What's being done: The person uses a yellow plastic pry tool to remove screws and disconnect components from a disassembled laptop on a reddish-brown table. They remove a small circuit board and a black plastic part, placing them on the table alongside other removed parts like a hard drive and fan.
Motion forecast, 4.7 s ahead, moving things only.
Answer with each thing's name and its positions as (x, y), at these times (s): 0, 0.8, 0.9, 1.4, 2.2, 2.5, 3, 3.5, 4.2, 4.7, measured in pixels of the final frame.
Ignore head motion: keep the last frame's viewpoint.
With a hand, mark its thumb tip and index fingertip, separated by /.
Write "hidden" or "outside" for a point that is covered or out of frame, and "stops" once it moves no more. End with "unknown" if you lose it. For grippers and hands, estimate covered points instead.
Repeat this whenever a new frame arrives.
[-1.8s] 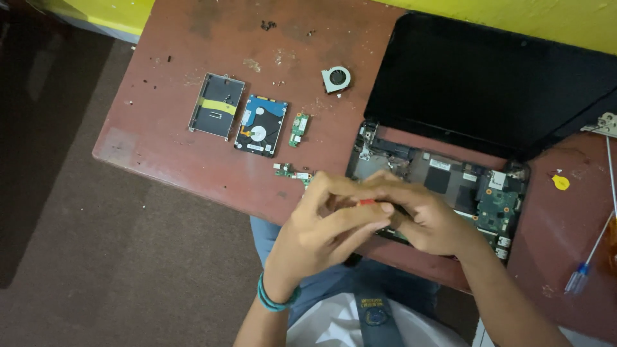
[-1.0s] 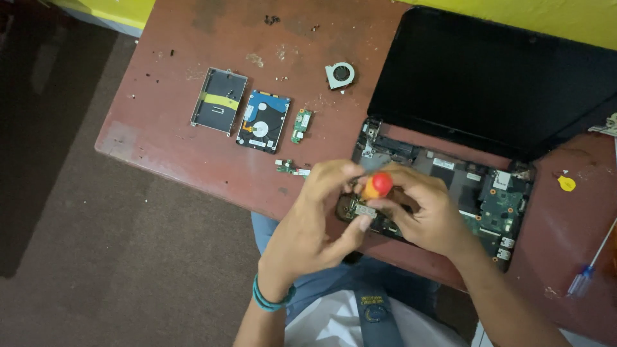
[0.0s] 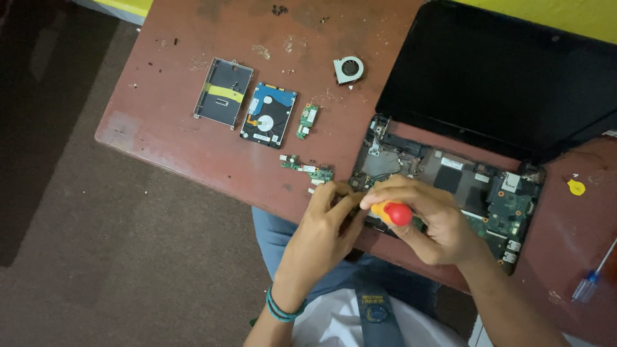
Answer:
yellow screwdriver with red cap: (390, 212) (444, 169) (450, 160) (444, 144) (431, 150) (433, 149) (473, 129) (407, 187) (394, 185) (398, 178)
left hand: (364, 211)/(366, 197) (361, 203)/(363, 195) (359, 202)/(361, 194) (264, 68)/(273, 67) (269, 67)/(268, 78) (261, 72)/(269, 78) (308, 188)/(343, 156) (345, 204)/(368, 192) (354, 199)/(358, 202) (350, 197)/(360, 196)
right hand: (391, 220)/(368, 203) (429, 189)/(416, 167) (437, 179)/(425, 156) (434, 167)/(419, 143) (422, 170)/(405, 153) (422, 168)/(405, 151) (465, 148)/(448, 130) (392, 202)/(388, 201) (386, 204)/(418, 214) (391, 199)/(407, 213)

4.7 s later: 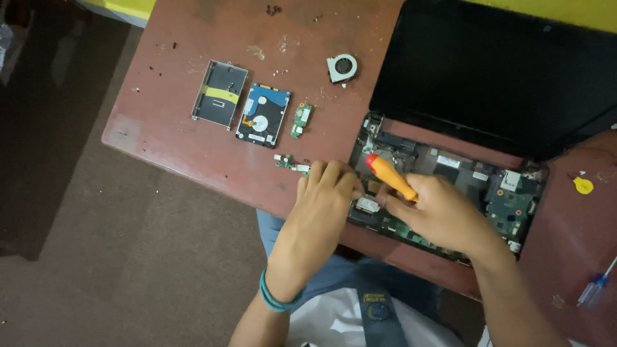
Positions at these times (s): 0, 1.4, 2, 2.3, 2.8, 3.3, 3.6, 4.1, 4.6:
yellow screwdriver with red cap: (393, 179) (530, 149) (529, 162) (529, 163) (522, 160) (515, 170) (520, 176) (526, 192) (493, 194)
small wireless card with white label: (367, 205) (458, 160) (469, 163) (469, 163) (466, 160) (446, 156) (447, 163) (447, 177) (433, 159)
left hand: (344, 199)/(354, 197) (461, 177)/(461, 131) (464, 178)/(469, 120) (461, 170)/(472, 131) (453, 170)/(474, 129) (429, 150)/(459, 132) (437, 153)/(476, 142) (430, 171)/(474, 188) (429, 171)/(431, 146)
right hand: (386, 200)/(402, 214) (470, 170)/(478, 130) (478, 180)/(485, 143) (476, 184)/(485, 145) (468, 181)/(475, 147) (429, 172)/(456, 136) (426, 178)/(457, 141) (431, 196)/(470, 162) (429, 177)/(446, 151)

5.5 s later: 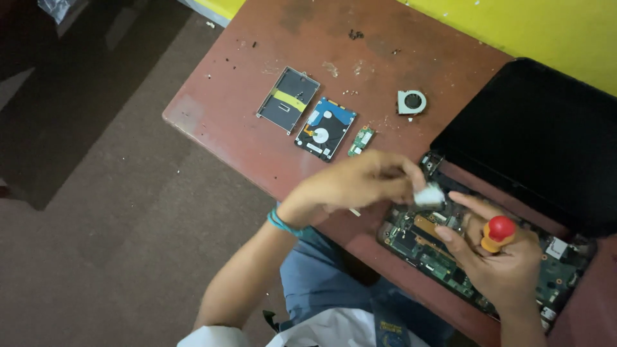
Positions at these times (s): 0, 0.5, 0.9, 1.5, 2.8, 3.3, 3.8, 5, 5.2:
yellow screwdriver with red cap: (496, 236) (513, 229) (512, 227) (527, 203) (461, 214) (464, 222) (553, 264) (610, 299) (610, 299)
small wireless card with white label: (429, 196) (340, 75) (338, 83) stops
left hand: (411, 187)/(422, 190) (326, 69)/(334, 72) (320, 77)/(329, 78) (342, 130)/(356, 122) (408, 209)/(412, 205) unknown
right hand: (442, 229)/(454, 198) (463, 221)/(465, 194) (465, 220)/(464, 194) (511, 216)/(499, 195) (451, 190)/(459, 170) (449, 208)/(456, 188) (535, 264)/(539, 260) (581, 314)/outside (598, 299)/(616, 288)

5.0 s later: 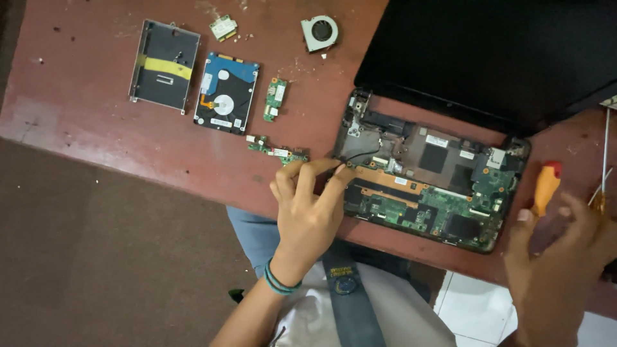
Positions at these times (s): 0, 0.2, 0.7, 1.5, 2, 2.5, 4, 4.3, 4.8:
black and copper heat sink plate: (386, 187) (386, 187) (386, 187) (386, 187) (386, 187) (391, 185) (410, 186) (494, 206) (463, 215)
left hand: (329, 172)/(352, 172) (333, 175)/(354, 173) (342, 167)/(358, 177) (336, 168)/(357, 173) (345, 174)/(340, 168) (334, 171)/(339, 172) (334, 170)/(343, 174) stops
right hand: (525, 217)/(564, 199) (538, 201)/(553, 186) (588, 108)/(603, 88) (590, 146)/(583, 137) (479, 195)/(469, 179) (396, 207)/(400, 184) (410, 203)/(420, 180) (494, 227)/(474, 187) (469, 239)/(455, 195)

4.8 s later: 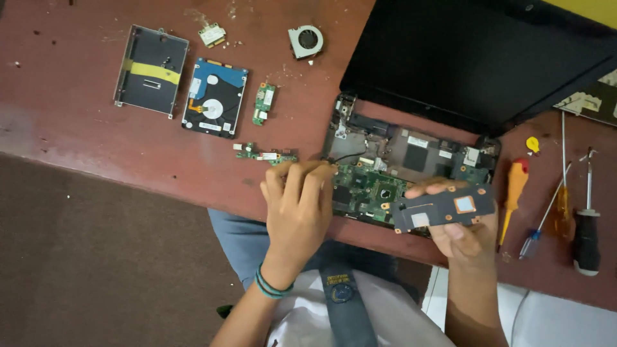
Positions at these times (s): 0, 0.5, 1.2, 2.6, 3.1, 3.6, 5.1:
black and copper heat sink plate: (443, 208) (486, 194) (486, 173) (474, 159) (474, 159) (475, 159) (459, 182)
left hand: (324, 171)/(333, 172) (321, 170)/(331, 167) (324, 165)/(333, 165) (392, 210)/(388, 197) (392, 209)/(387, 188) (352, 175)/(342, 176) (343, 166)/(342, 164)
right hand: (451, 229)/(435, 189) (487, 216)/(484, 175) (494, 188)/(492, 156) (483, 172)/(476, 156) (483, 172)/(473, 149) (484, 173)/(478, 150) (453, 197)/(461, 164)

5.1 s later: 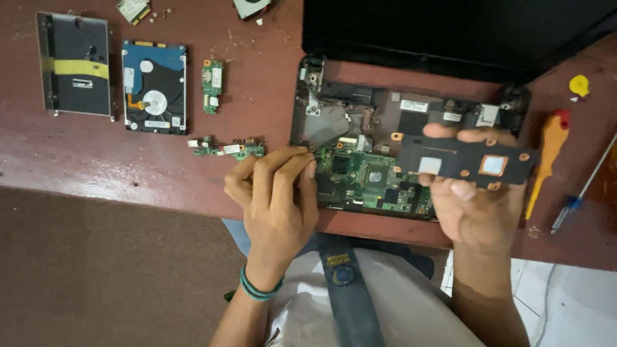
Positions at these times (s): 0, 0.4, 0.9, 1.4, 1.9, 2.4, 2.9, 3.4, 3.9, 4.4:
black and copper heat sink plate: (465, 161) (460, 174) (471, 172) (470, 161) (468, 140) (466, 148) (462, 155) (385, 146) (317, 116) (258, 100)
left hand: (310, 161)/(310, 157) (309, 161)/(309, 158) (290, 167)/(293, 163) (303, 221)/(309, 231) (310, 228)/(309, 240) (302, 222)/(309, 234) (308, 237)/(323, 218) (303, 226)/(309, 228) (303, 228)/(310, 226) (301, 233)/(311, 228)
right hand: (453, 184)/(465, 139) (447, 193)/(462, 151) (461, 195)/(474, 149) (473, 186)/(464, 156) (483, 164)/(454, 135) (481, 172)/(457, 144) (472, 189)/(473, 172) (374, 164)/(383, 120) (323, 134)/(309, 97) (282, 88)/(241, 76)

